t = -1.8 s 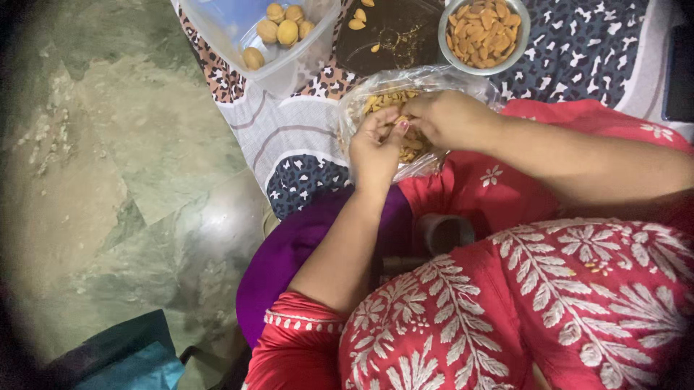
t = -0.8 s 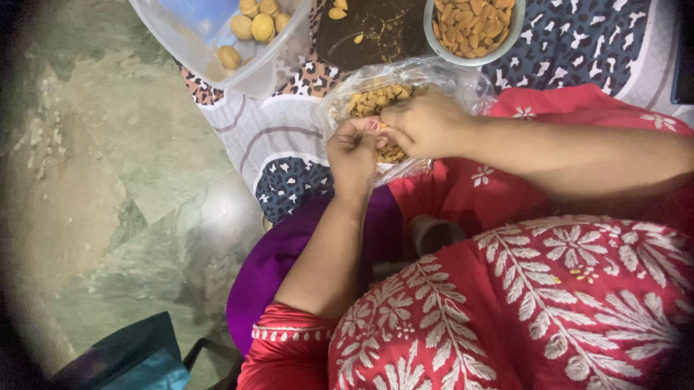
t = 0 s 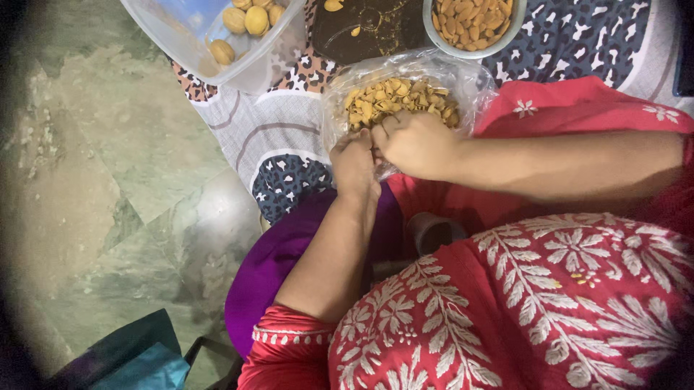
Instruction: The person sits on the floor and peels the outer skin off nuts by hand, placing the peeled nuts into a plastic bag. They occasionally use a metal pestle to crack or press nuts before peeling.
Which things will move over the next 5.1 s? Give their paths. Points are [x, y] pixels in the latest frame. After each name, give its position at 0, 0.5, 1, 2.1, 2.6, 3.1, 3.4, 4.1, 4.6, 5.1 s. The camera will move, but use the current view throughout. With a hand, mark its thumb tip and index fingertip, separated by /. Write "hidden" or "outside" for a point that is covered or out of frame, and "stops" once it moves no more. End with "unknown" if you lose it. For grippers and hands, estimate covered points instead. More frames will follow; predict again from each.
left hand: [365, 130]/[369, 133] [358, 121]/[366, 127] [352, 115]/[358, 116] [356, 122]/[353, 119] [366, 124]/[360, 116] [404, 137]/[396, 127] [372, 131]/[371, 115] [353, 148]/[351, 121] [335, 139]/[329, 84] [373, 138]/[348, 90]
right hand: [387, 149]/[390, 136] [385, 141]/[386, 128] [378, 124]/[365, 100] [380, 123]/[382, 116] unknown

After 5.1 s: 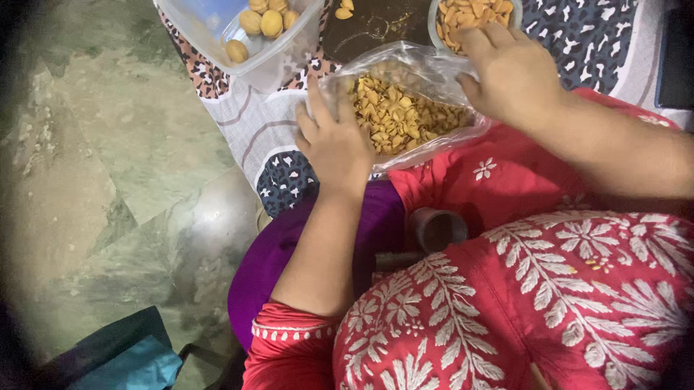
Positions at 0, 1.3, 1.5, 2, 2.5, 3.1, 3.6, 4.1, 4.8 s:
small steel mortar: [438, 229] [438, 229] [438, 229] [438, 229] [438, 229] [438, 229] [438, 229] [438, 229] [423, 212]
almond-shaped nut in tan shell: hidden [335, 14] [346, 23] [392, 114] [383, 111] [378, 110] [380, 111] [356, 113] [437, 225]
left hand: [365, 134]/[341, 86] [356, 119]/[353, 99] [352, 116]/[343, 83] [389, 121]/[386, 106] [386, 119]/[380, 99] [375, 117]/[373, 110] [374, 120]/[373, 115] [356, 125]/[349, 116] [455, 264]/[422, 213]
right hand: [462, 84]/[459, 49] [336, 13]/[342, 13] [355, 26]/[359, 33] [404, 112]/[402, 111] [399, 119]/[391, 107] [399, 121]/[384, 105] [386, 114]/[382, 108] [406, 145]/[397, 134] [437, 245]/[422, 191]

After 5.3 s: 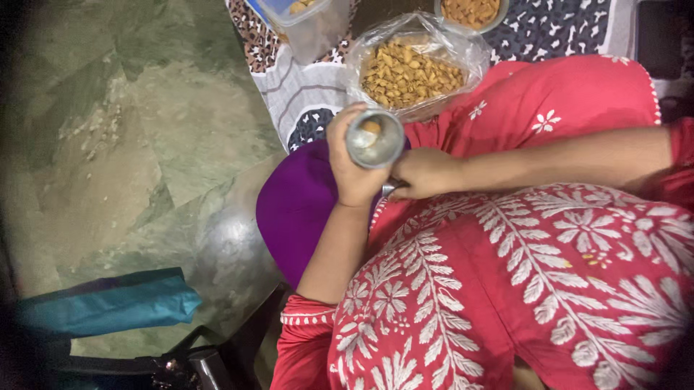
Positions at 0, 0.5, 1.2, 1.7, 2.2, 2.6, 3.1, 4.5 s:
small steel mortar: [373, 139] [348, 138] [350, 137] [335, 139] [372, 116] [371, 66] [425, 155] [421, 154]
metal pestle: [393, 187] [415, 152] [432, 112] [426, 130] [374, 207] stops
almond-shaped nut in tan shell: [372, 127] [341, 149] [338, 143] [333, 146] [358, 106] [374, 78] [392, 49] [379, 53]
left hand: [393, 138]/[357, 112] [368, 137]/[326, 117] [363, 135]/[335, 112] [358, 136]/[317, 116] [374, 134]/[366, 98] [381, 73]/[384, 36] [418, 159]/[433, 127] [377, 58]/[377, 47]
right hand: [396, 195]/[393, 180] [403, 145]/[390, 97] [441, 140]/[448, 92] [447, 149]/[455, 118] [399, 85]/[388, 108] [385, 47]/[379, 53] [399, 43]/[382, 47] [388, 56]/[391, 63]

